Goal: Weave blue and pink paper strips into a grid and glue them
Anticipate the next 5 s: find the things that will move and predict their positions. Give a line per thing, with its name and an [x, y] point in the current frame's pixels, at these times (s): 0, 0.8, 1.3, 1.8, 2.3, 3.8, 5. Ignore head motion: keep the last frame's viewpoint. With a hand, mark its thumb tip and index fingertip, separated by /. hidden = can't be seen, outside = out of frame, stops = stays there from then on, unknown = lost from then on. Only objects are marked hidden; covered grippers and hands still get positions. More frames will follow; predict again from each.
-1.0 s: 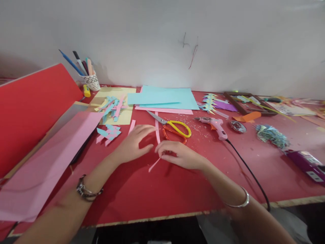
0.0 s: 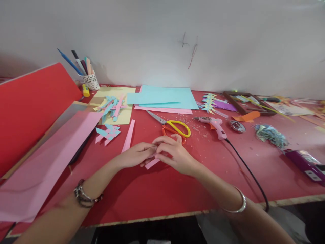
narrow pink paper strip: [154, 161] [160, 149] [164, 144] [162, 141] [163, 141] [161, 142] [158, 132]
left hand: [162, 148]/[153, 161] [160, 144]/[158, 159] [165, 151]/[165, 150] [156, 141]/[159, 145] [159, 143]/[162, 146] [159, 142]/[165, 144] [146, 129]/[151, 135]
right hand: [154, 155]/[157, 159] [161, 139]/[166, 148] [167, 134]/[170, 143] [167, 135]/[171, 144] [167, 136]/[170, 144] [160, 140]/[168, 149] [170, 133]/[174, 140]

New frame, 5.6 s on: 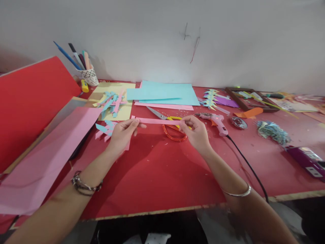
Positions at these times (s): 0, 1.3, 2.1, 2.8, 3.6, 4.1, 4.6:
narrow pink paper strip: [159, 121] [158, 128] [160, 120] [163, 140] [142, 132] stops
wide pink paper sheet: [50, 158] [50, 158] [50, 158] [50, 158] [50, 158] [36, 156] [58, 127]
left hand: [139, 120]/[144, 127] [143, 124]/[147, 131] [137, 119]/[139, 127] [163, 147]/[166, 135] [113, 128]/[110, 121] [80, 140]/[75, 147] [74, 165]/[91, 146]
right hand: [181, 122]/[181, 124] [172, 133]/[171, 141] [183, 119]/[182, 129] [176, 130]/[176, 141] [180, 125]/[176, 129] [178, 127]/[176, 133] [190, 130]/[189, 121]

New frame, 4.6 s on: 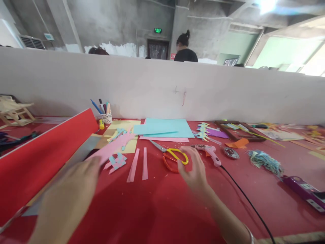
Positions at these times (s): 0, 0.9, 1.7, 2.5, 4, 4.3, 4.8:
wide pink paper sheet: [94, 161] [157, 199] [157, 191] [154, 195] [158, 195] stops
left hand: [89, 195]/[103, 177] [142, 206]/[148, 211] [141, 186]/[140, 192] [136, 193]/[135, 199] [161, 228]/[162, 199] outside/[156, 209] outside/[150, 212]
right hand: [181, 161]/[179, 155] [180, 201]/[180, 210] [180, 186]/[179, 194] [162, 191]/[164, 198] stops

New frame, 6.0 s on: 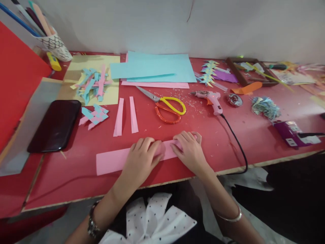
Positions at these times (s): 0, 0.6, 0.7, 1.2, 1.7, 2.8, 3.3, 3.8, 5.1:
wide pink paper sheet: [150, 153] [143, 156] [143, 157] [142, 158] [141, 159] [127, 162] [130, 172] [128, 171] [141, 156]
left hand: [158, 152]/[159, 142] [149, 160]/[152, 152] [148, 161]/[152, 155] [139, 152]/[139, 153] [136, 153]/[138, 148] [141, 146]/[136, 152] [154, 143]/[144, 152] [149, 142]/[144, 149] [145, 147]/[140, 152]
right hand: [173, 142]/[173, 143] [177, 152]/[175, 158] [175, 153]/[174, 159] [165, 144]/[168, 145] [164, 147]/[168, 144] [168, 136]/[177, 150] [170, 137]/[166, 143] [167, 139]/[157, 125] [161, 139]/[159, 147]

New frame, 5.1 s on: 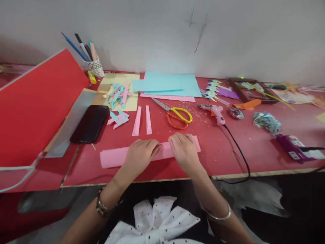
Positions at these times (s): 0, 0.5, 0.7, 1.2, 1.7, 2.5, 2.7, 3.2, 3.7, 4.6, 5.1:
wide pink paper sheet: [155, 152] [159, 157] [160, 157] [156, 158] [160, 154] [158, 153] [159, 151] [161, 151] [159, 151] [165, 149] [144, 147]
left hand: [158, 145]/[154, 149] [153, 151]/[150, 157] [153, 151]/[149, 156] [132, 150]/[129, 155] [165, 177]/[163, 152] [120, 183]/[128, 159] [144, 178]/[149, 155] [141, 185]/[150, 158] [130, 168]/[130, 158] [163, 141]/[152, 147] [128, 137]/[122, 144]
right hand: [172, 139]/[170, 146] [160, 150]/[162, 154] [160, 150]/[162, 154] [160, 150]/[162, 153] [161, 148]/[161, 151] [160, 146]/[161, 148] [161, 143]/[161, 144] [170, 175]/[167, 156] [192, 164]/[189, 155] [168, 142]/[165, 146] [197, 141]/[197, 147]

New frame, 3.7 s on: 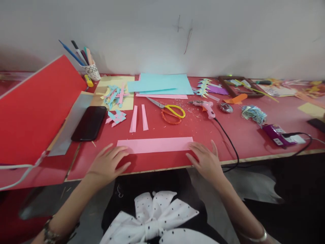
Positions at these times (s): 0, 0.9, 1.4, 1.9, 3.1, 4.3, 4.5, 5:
wide pink paper sheet: [155, 145] [160, 140] [140, 139] [144, 143] [166, 138] [138, 143] [137, 149] [145, 153]
left hand: [129, 161]/[129, 153] [157, 132]/[148, 139] [126, 130]/[120, 137] [135, 135]/[133, 142] [100, 128]/[104, 134] [128, 137]/[125, 145] [135, 141]/[132, 148] [153, 143]/[146, 151]
right hand: [186, 154]/[183, 147] [162, 133]/[160, 138] [189, 132]/[189, 137] [160, 137]/[163, 142] [186, 132]/[190, 140] [196, 133]/[195, 137] [180, 136]/[176, 133] [152, 147]/[157, 151]

